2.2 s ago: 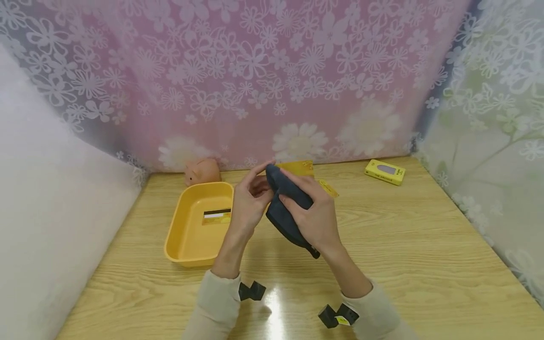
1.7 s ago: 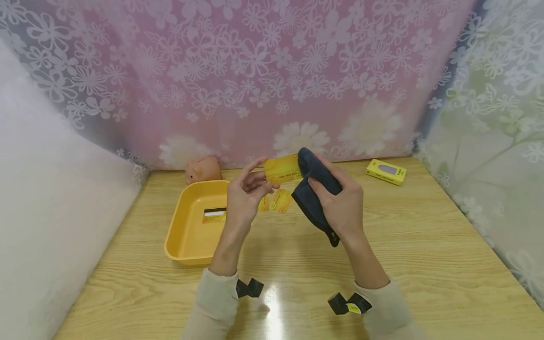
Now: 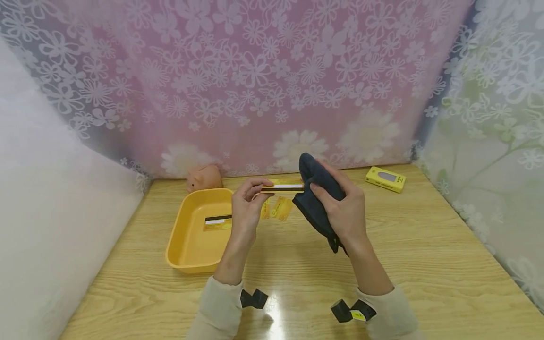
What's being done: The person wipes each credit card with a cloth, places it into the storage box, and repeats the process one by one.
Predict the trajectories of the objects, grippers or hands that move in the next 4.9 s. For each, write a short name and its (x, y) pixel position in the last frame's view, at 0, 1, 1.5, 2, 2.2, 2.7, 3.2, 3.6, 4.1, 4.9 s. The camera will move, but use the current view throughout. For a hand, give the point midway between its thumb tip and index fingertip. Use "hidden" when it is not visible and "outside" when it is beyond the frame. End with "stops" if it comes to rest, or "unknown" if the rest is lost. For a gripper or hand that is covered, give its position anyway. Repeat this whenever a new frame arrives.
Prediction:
dark blue cloth: (316, 198) (320, 197) (286, 213) (297, 208) (308, 202) (300, 207) (297, 210) (314, 204) (332, 205) (364, 211)
yellow credit card: (283, 187) (281, 174) (294, 174) (282, 176) (283, 176) (280, 177) (279, 178) (283, 179) (265, 178) (213, 202)
left hand: (277, 188) (270, 174) (279, 178) (277, 179) (275, 178) (274, 178) (275, 179) (274, 180) (255, 179) (204, 202)
right hand: (319, 172) (323, 171) (287, 189) (299, 183) (310, 177) (301, 182) (297, 185) (318, 178) (334, 180) (363, 186)

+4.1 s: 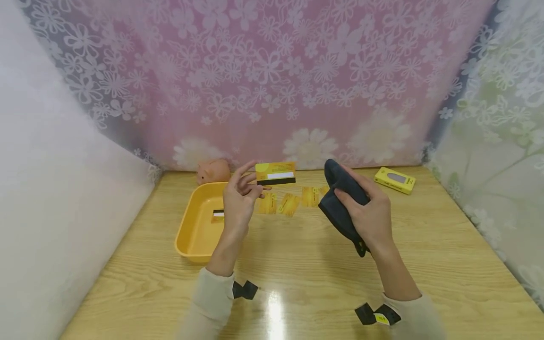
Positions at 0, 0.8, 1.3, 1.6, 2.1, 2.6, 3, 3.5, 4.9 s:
dark blue cloth: (341, 203) (372, 211) (377, 214) (374, 212) (371, 214) (369, 212) (356, 205) (348, 200) (351, 190)
yellow credit card: (275, 174) (222, 195) (220, 212) (222, 215) stops
yellow credit card: (268, 203) (268, 203) (268, 203) (268, 203) (268, 203) (268, 203) (268, 203) (268, 203) (275, 219)
left hand: (265, 174) (214, 195) (214, 210) (217, 208) (221, 208) (225, 200) (262, 189) (286, 192) (273, 212)
right hand: (344, 179) (373, 186) (377, 189) (374, 188) (371, 189) (369, 187) (357, 183) (351, 176) (358, 167)

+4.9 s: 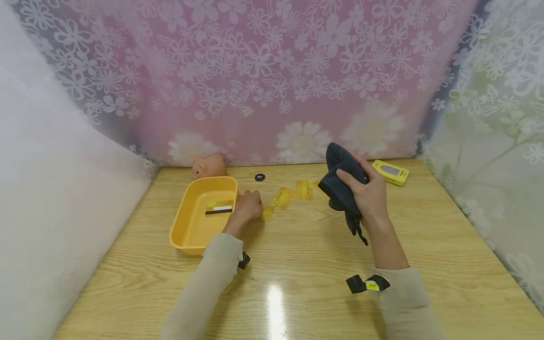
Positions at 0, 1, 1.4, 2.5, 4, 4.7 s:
dark blue cloth: (341, 182) (342, 182) (344, 181) (342, 183) (294, 207) (301, 205)
yellow credit card: (267, 212) (271, 217) (272, 219) (279, 222) (295, 178) (295, 176)
left hand: (267, 206) (275, 220) (271, 221) (276, 221) (288, 183) (287, 180)
right hand: (347, 159) (349, 159) (350, 159) (347, 160) (292, 186) (299, 183)

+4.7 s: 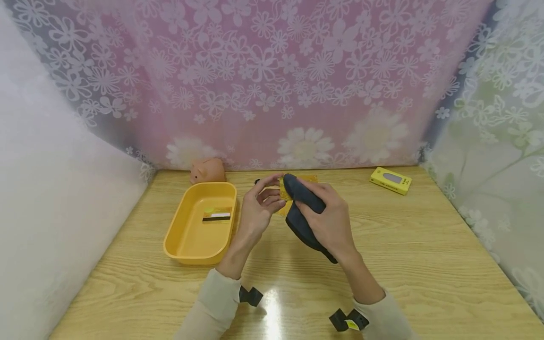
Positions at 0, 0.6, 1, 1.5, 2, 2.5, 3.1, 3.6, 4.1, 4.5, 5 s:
dark blue cloth: (304, 214) (329, 203) (305, 211) (304, 213) (326, 203) (302, 213) (306, 211) (322, 205) (326, 202) stops
yellow credit card: (298, 184) (294, 184) (292, 184) (295, 184) (293, 183) (294, 184) (290, 186) (288, 182) (284, 182) (282, 188) (281, 191)
left hand: (290, 188) (285, 186) (287, 186) (289, 187) (284, 185) (287, 185) (288, 186) (280, 183) (276, 182) (276, 186) (275, 187)
right hand: (302, 191) (331, 179) (305, 188) (303, 190) (327, 180) (302, 191) (307, 188) (324, 180) (327, 177) stops

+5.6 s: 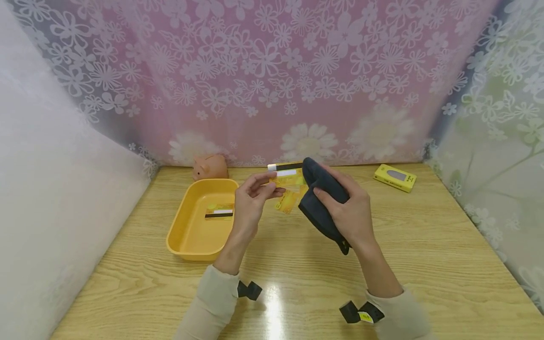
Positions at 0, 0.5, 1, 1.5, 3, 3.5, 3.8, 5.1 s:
dark blue cloth: (320, 201) (297, 213) (317, 205) (330, 198) (321, 202) (301, 215) (310, 209) (370, 200)
yellow credit card: (288, 176) (302, 179) (295, 180) (291, 177) (295, 180) (303, 181) (293, 184) (229, 178)
left hand: (282, 178) (290, 179) (289, 179) (281, 176) (287, 179) (292, 183) (288, 183) (222, 180)
right hand: (322, 177) (297, 192) (317, 181) (331, 173) (322, 178) (300, 191) (310, 186) (371, 174)

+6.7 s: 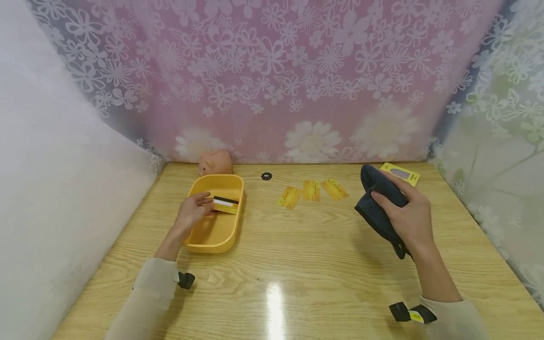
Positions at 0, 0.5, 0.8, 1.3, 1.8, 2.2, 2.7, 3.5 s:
dark blue cloth: (380, 206) (380, 207) (374, 201) (367, 192) (360, 186) (353, 187) stops
left hand: (218, 198) (222, 193) (237, 185) (280, 180) (293, 198) (293, 202) (289, 202) (293, 194)
right hand: (380, 181) (380, 182) (375, 178) (369, 168) (363, 164) (356, 165) stops

